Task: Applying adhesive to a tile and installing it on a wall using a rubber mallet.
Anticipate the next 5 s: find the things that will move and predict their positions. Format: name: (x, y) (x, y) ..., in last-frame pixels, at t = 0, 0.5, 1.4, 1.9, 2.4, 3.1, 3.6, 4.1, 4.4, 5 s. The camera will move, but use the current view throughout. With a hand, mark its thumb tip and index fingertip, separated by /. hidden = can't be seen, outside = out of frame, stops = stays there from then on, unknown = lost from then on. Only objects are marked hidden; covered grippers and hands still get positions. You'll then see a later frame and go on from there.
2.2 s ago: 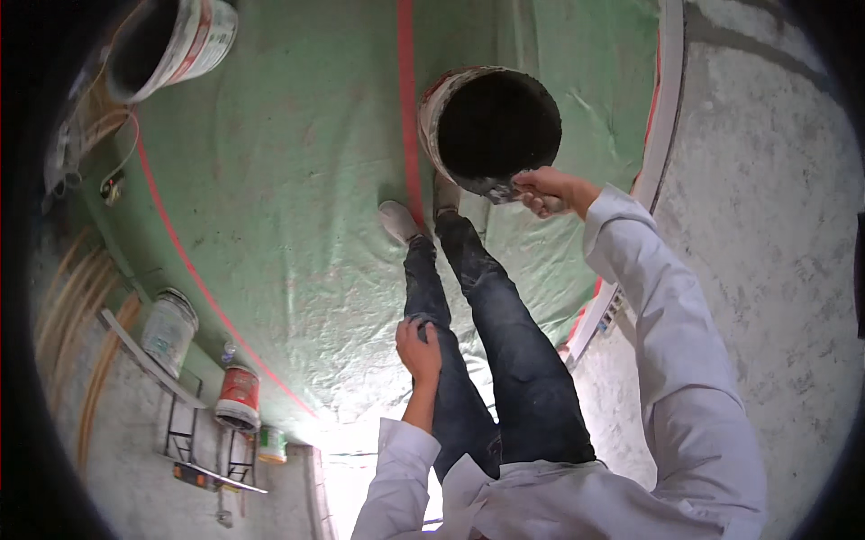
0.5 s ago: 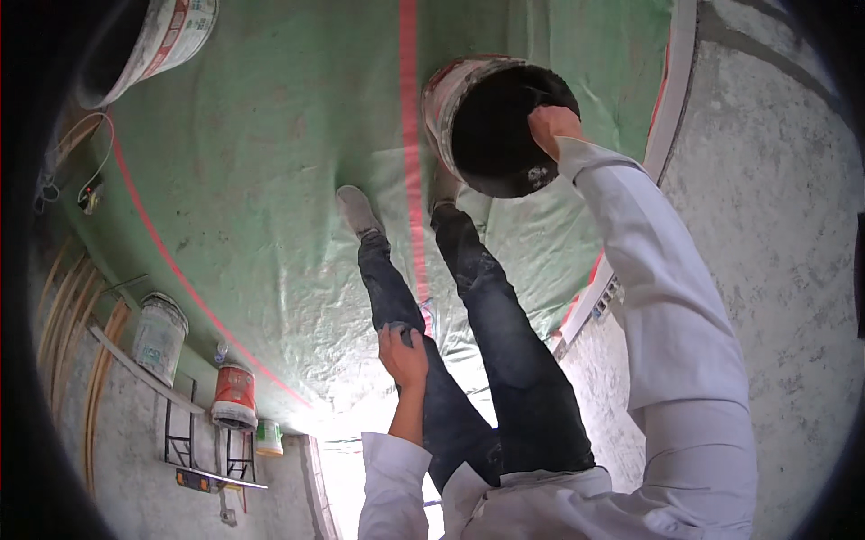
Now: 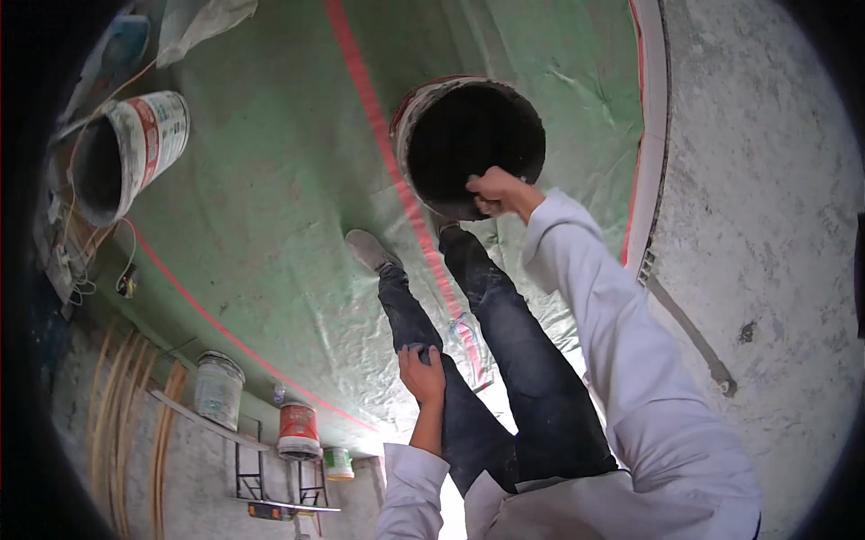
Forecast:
hand trowel with wooden handle: (476, 181) (519, 166) hidden hidden (505, 204) (516, 199) (540, 207) (459, 241) (513, 171) (512, 251)
left hand: (433, 349)/(420, 347) (414, 346)/(404, 343) (431, 343)/(419, 341) (409, 337)/(399, 335) (407, 341)/(395, 338) (422, 340)/(410, 338) (427, 341)/(415, 339) (427, 343)/(416, 342) (435, 334)/(424, 331) (430, 342)/(418, 340)
right hand: (469, 189)/(476, 195) (501, 196)/(502, 206) (462, 171)/(472, 178) (484, 171)/(466, 180) (507, 247)/(506, 230) (519, 240)/(522, 250) (558, 192)/(580, 199) (504, 226)/(512, 238) (497, 204)/(509, 197) (526, 280)/(532, 276)

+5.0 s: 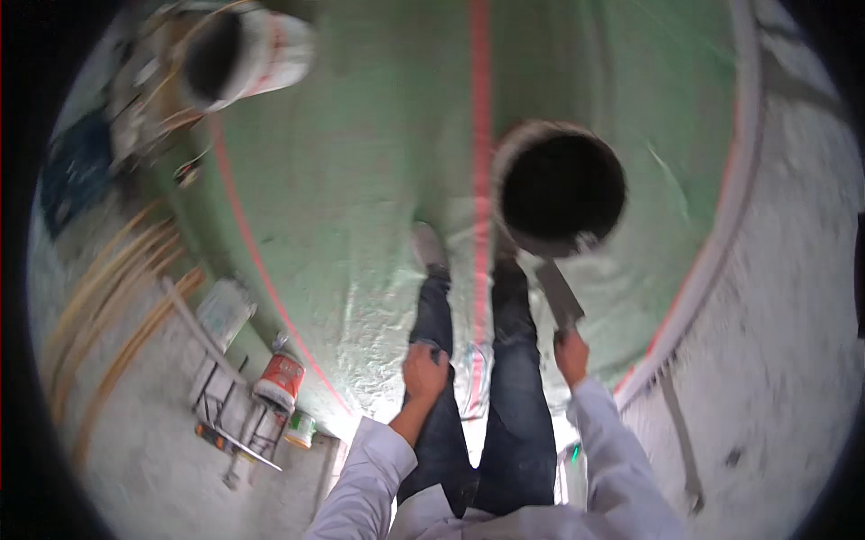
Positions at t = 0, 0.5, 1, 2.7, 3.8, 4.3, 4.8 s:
hand trowel with wooden handle: (561, 300) (384, 222) (298, 264) hidden hidden hidden hidden
left hand: (447, 353)/(437, 347) (448, 351)/(437, 345) (405, 356)/(405, 347) unknown
right hand: (557, 334)/(564, 333) (425, 248)/(428, 238) (549, 313)/(556, 304) unknown

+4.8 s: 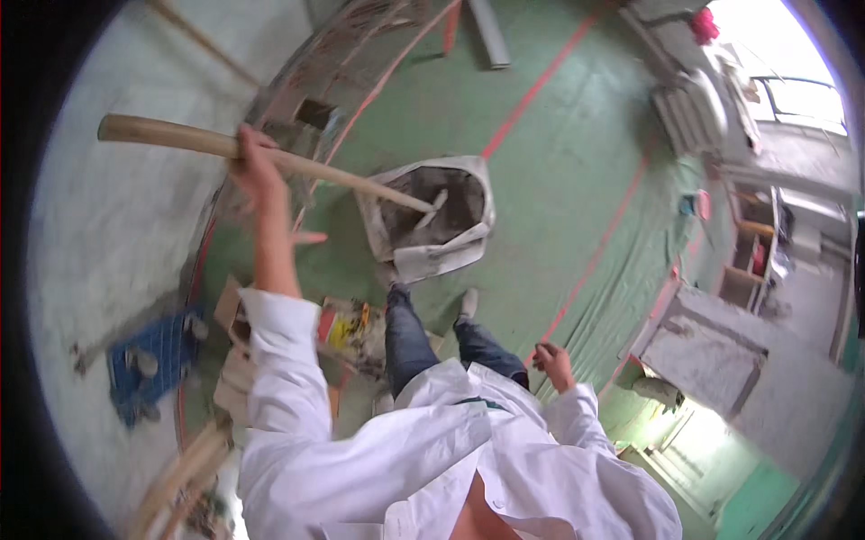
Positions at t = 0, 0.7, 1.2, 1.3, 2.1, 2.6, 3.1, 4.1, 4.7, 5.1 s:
long wooden-handled shovel: (304, 166) (443, 397) (463, 374) (465, 363) (483, 300) (499, 298) (516, 302) (521, 385) (478, 453) (447, 481)
left hand: (250, 134)/(263, 144) outside outside/(562, 528) (554, 503)/(545, 506) (588, 418)/(583, 424) (595, 417)/(592, 421) (605, 404)/(602, 406) (662, 400)/(658, 404) (599, 439)/(600, 441) (533, 486)/(536, 486)
right hand: (540, 346)/(535, 348) (421, 316)/(422, 319) (425, 320)/(433, 323) (432, 330)/(439, 333) (459, 308)/(465, 308) (475, 313)/(482, 312) (489, 324)/(495, 322) (532, 429)/(534, 425) (490, 489)/(491, 487) (456, 512)/(456, 509)

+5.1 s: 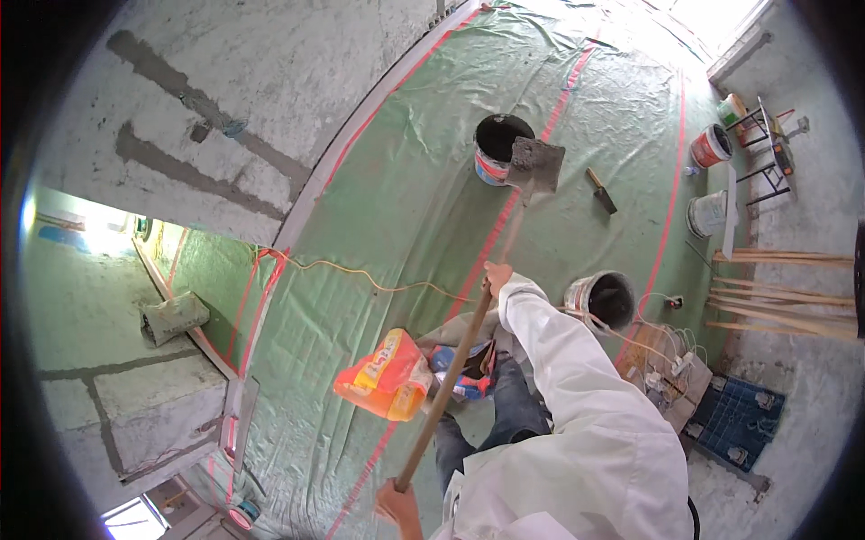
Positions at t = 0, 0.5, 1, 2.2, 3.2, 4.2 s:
long wooden-handled shovel: (482, 308) (502, 255) (509, 271) (515, 524) (513, 539) (447, 497)
left hand: (404, 487)/(397, 485) (483, 430)/(475, 435) (481, 429)/(471, 437) (477, 520)/(461, 501) outside (280, 412)/(283, 410)
right hand: (483, 261)/(484, 271) (501, 221)/(509, 218) (510, 224)/(515, 217) (521, 497)/(514, 500) (514, 523)/(508, 524) (486, 487)/(482, 492)

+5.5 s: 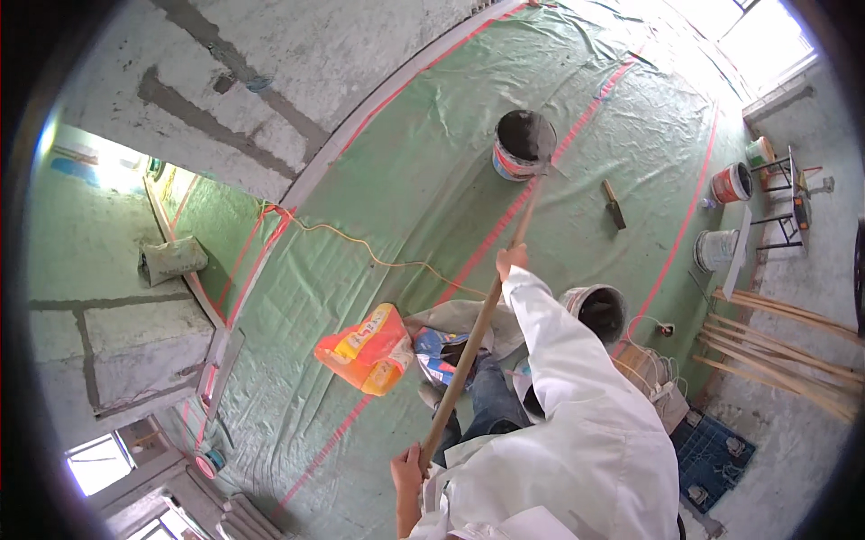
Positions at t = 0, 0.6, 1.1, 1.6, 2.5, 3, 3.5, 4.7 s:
long wooden-handled shovel: (495, 293) (488, 337) (468, 454) outside outside outside outside outside
left hand: (416, 443)/(427, 454) (379, 468)/(384, 470) (242, 392)/(249, 381) outside outside outside (564, 517)/(566, 514) (509, 512)/(503, 506)
right hand: (505, 249)/(516, 248) (497, 291)/(500, 291) (448, 453)/(440, 451) (503, 536)/(501, 532) outside outside outside outside

